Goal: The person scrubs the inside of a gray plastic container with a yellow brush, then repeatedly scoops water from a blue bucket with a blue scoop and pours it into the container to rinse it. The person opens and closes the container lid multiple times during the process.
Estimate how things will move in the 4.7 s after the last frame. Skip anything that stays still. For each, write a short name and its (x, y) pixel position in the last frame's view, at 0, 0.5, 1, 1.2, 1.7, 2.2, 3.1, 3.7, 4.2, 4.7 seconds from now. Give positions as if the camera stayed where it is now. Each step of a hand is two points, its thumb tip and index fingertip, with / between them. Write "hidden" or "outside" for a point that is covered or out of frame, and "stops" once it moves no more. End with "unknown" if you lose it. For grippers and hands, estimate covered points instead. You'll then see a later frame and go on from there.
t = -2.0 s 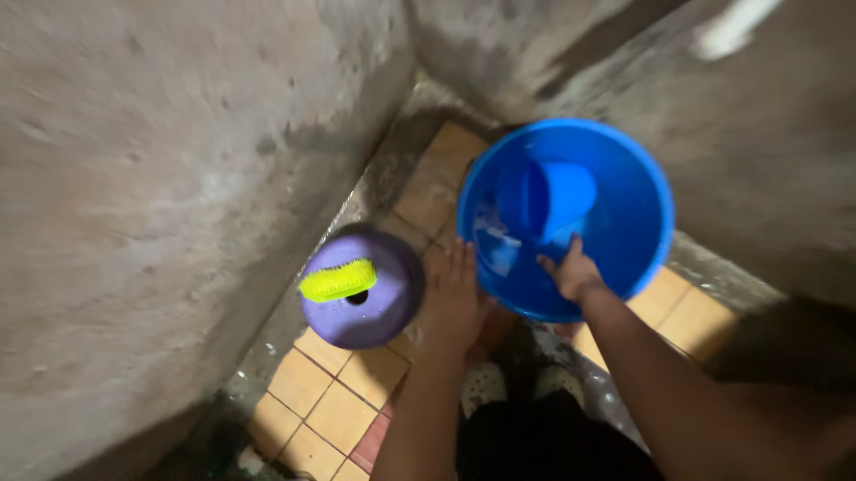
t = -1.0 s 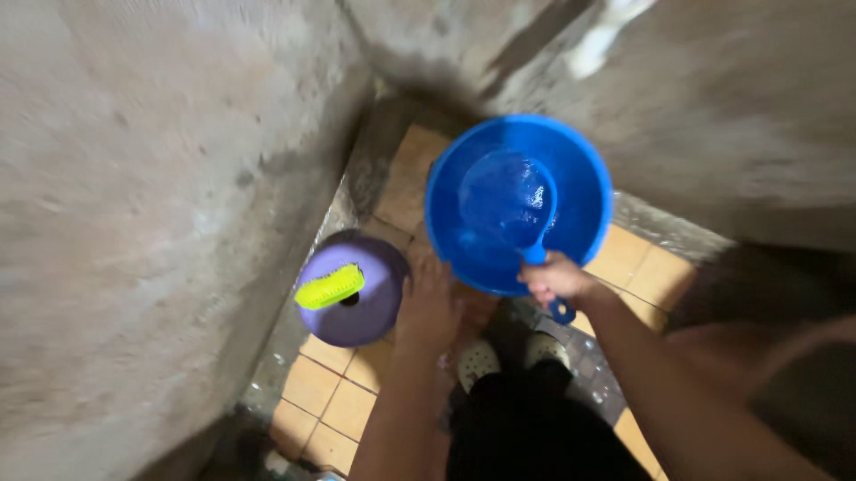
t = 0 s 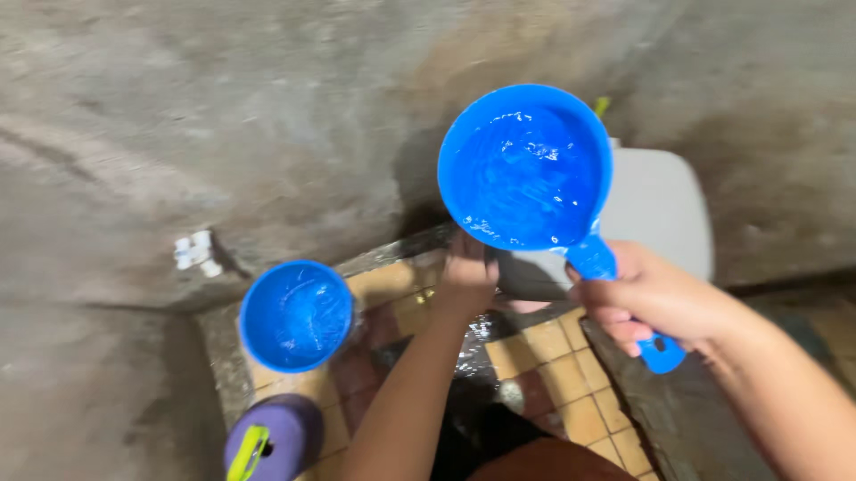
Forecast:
blue plastic water scoop: (527, 171) (783, 222) outside outside (769, 200) (729, 219) (802, 249) (750, 277) (670, 212) (514, 193)
gray plastic bin with hinged lid: (629, 227) (629, 227) (538, 230) (539, 231) (548, 220) (549, 220) (562, 225) (556, 225) (570, 207) (587, 226)
left hand: (495, 257)/(483, 220) (551, 257)/(539, 209) (515, 203)/(468, 165) (498, 116)/(503, 99) (532, 76)/(548, 45) (540, 45)/(546, 18) (534, 42)/(535, 22) (535, 48)/(523, 25) (561, 58)/(516, 22) (454, 153)/(425, 133)
right hand: (583, 291)/(581, 294) (774, 317)/(776, 324) outside outside (745, 270)/(780, 291) (761, 294)/(762, 310) (804, 299)/(808, 310) (761, 337)/(776, 339) (733, 281)/(722, 283) (575, 261)/(577, 255)

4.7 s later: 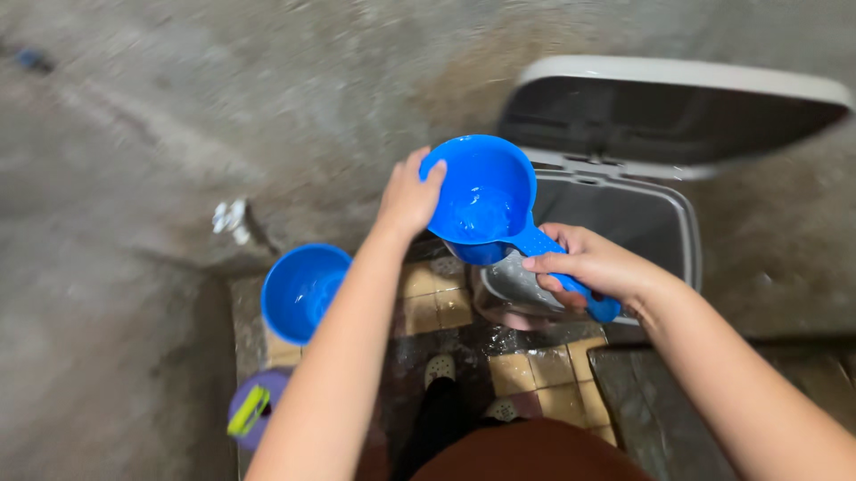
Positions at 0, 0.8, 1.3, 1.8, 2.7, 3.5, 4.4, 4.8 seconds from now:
blue plastic water scoop: (477, 198) (309, 320) (319, 295) stops
gray plastic bin with hinged lid: (609, 220) (609, 220) (609, 220) (609, 220) (560, 269) (550, 248) (568, 266) (530, 266)
left hand: (443, 162)/(423, 143) (303, 357)/(285, 351) (293, 363)/(290, 347) (411, 303)/(417, 288) (474, 182)/(466, 153) (419, 82)/(413, 71) (385, 95)/(379, 97) (317, 139)/(313, 146)
right hand: (528, 265)/(534, 261) (346, 345)/(350, 345) (346, 315)/(345, 313) (469, 281)/(453, 266) (636, 339)/(642, 307) (625, 319)/(619, 318) (667, 304)/(653, 305) (632, 303)/(618, 305)

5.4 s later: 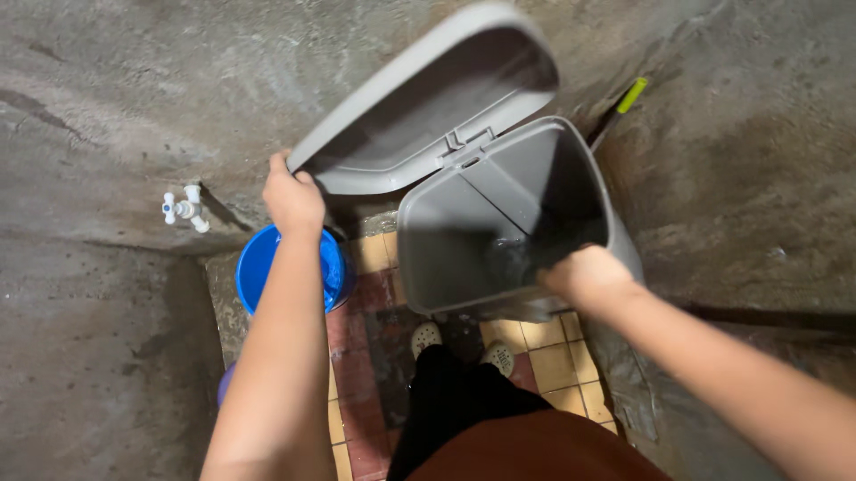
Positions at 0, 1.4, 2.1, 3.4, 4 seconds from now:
gray plastic bin with hinged lid: (508, 214) (488, 295) (442, 309) (442, 316) (432, 279)
left hand: (299, 174)/(289, 152) (274, 341)/(264, 331) (280, 397)/(260, 387) (278, 398)/(262, 393) (317, 264)/(292, 235)
right hand: (562, 287)/(557, 287) (475, 406)/(475, 397) (418, 411)/(420, 397) (407, 413)/(400, 402) (512, 336)/(510, 322)

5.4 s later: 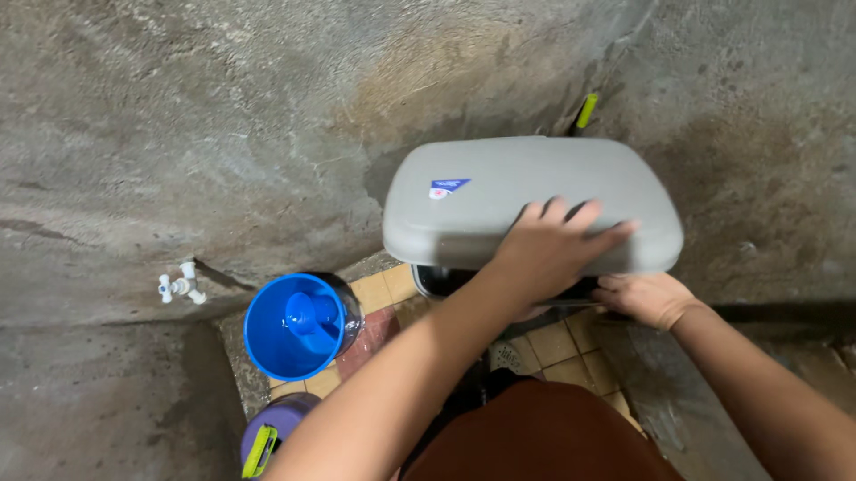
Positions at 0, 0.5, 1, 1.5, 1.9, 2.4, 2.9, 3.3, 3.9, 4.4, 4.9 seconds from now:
blue plastic water scoop: (306, 314) (306, 314) (306, 314) (306, 314) (306, 314) (306, 314) (366, 303) (356, 310) (341, 310) (518, 126) (709, 59)
gray plastic bin with hinged lid: (528, 220) (549, 244) (547, 242) (554, 261) stops
left hand: (575, 259)/(631, 225) (550, 341)/(598, 295) (543, 341)/(584, 293) (541, 347)/(568, 304) (496, 330)/(505, 291) (333, 430)/(310, 405) (336, 404)/(316, 395) (340, 399)/(316, 390) (349, 401)/(358, 395) (482, 227)/(502, 227) (537, 265)/(522, 223)
right hand: (610, 306)/(599, 299) (633, 310)/(611, 284) (656, 346)/(645, 318) (593, 289)/(594, 246) (567, 280)/(575, 236) (404, 381)/(403, 357) (388, 333)/(393, 311) (371, 340)/(378, 341) (360, 390)/(361, 384) (487, 248)/(492, 238) (661, 183)/(678, 179)

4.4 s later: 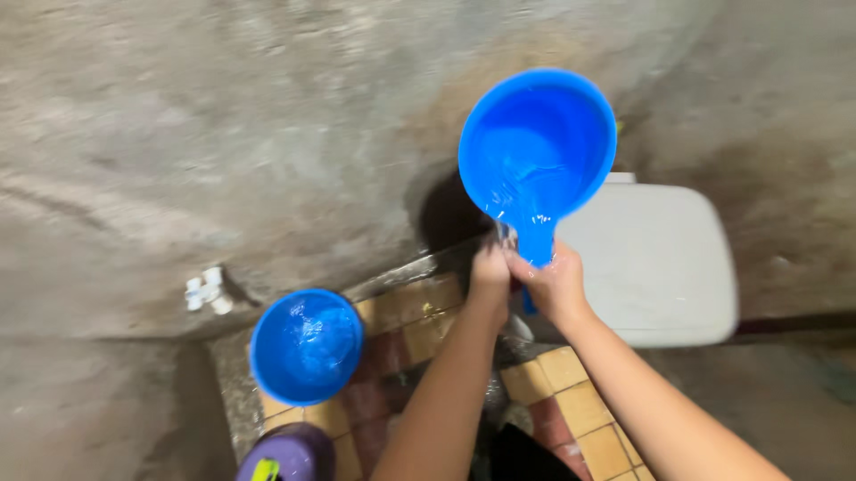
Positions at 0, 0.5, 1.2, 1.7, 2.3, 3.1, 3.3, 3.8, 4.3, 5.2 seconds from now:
blue plastic water scoop: (538, 150) (722, 111) (784, 174) outside outside (834, 97) (763, 158) (720, 208) (817, 223) (787, 193)
gray plastic bin with hinged lid: (629, 267) (629, 267) (629, 267) (684, 243) (670, 206) (664, 228) (653, 231) (649, 229) (659, 230) (658, 224)
left hand: (499, 238)/(516, 239) (547, 275)/(535, 236) (578, 325)/(648, 291) (667, 215)/(716, 140) outside (686, 1)/outside (679, 5)/outside (679, 20)/(719, 2) (683, 31)/(726, 6) (676, 28)/(720, 2)
right hand: (511, 255)/(515, 246) (663, 209)/(676, 207) (717, 263)/(729, 268) outside outside outside/(853, 202) (802, 225)/(800, 242) (757, 271)/(757, 279) (799, 282)/(815, 295) (757, 270)/(787, 262)

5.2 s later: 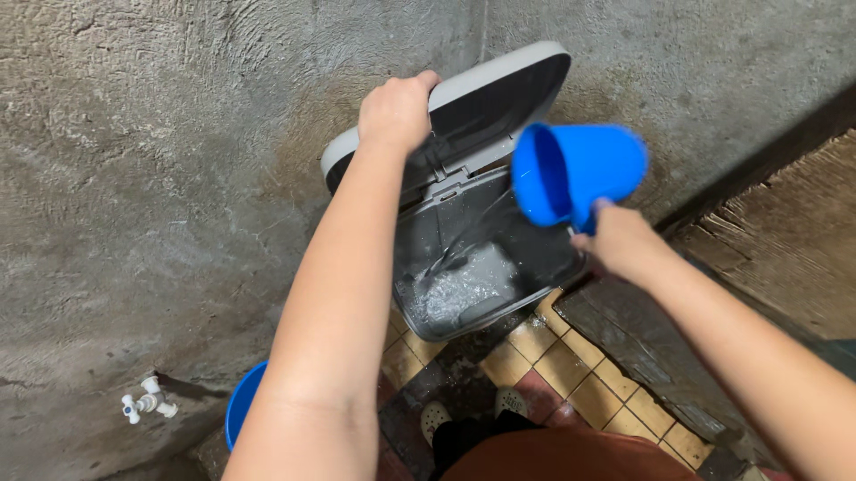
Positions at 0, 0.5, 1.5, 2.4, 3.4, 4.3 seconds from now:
blue plastic water scoop: (575, 174) (494, 207) (406, 320) (313, 405) hidden hidden
gray plastic bin with hinged lid: (479, 240) (471, 260) (510, 244) (508, 242) (509, 259) (508, 242)
left hand: (416, 109)/(436, 82) (470, 168)/(483, 117) (397, 308)/(404, 302) (269, 435)/(258, 423) (387, 213)/(393, 181) (337, 169)/(329, 160)
right hand: (576, 241)/(596, 225) (575, 230)/(572, 238) (516, 168)/(486, 186) (554, 251)/(511, 259) (586, 309)/(578, 310) (587, 262)/(580, 264)

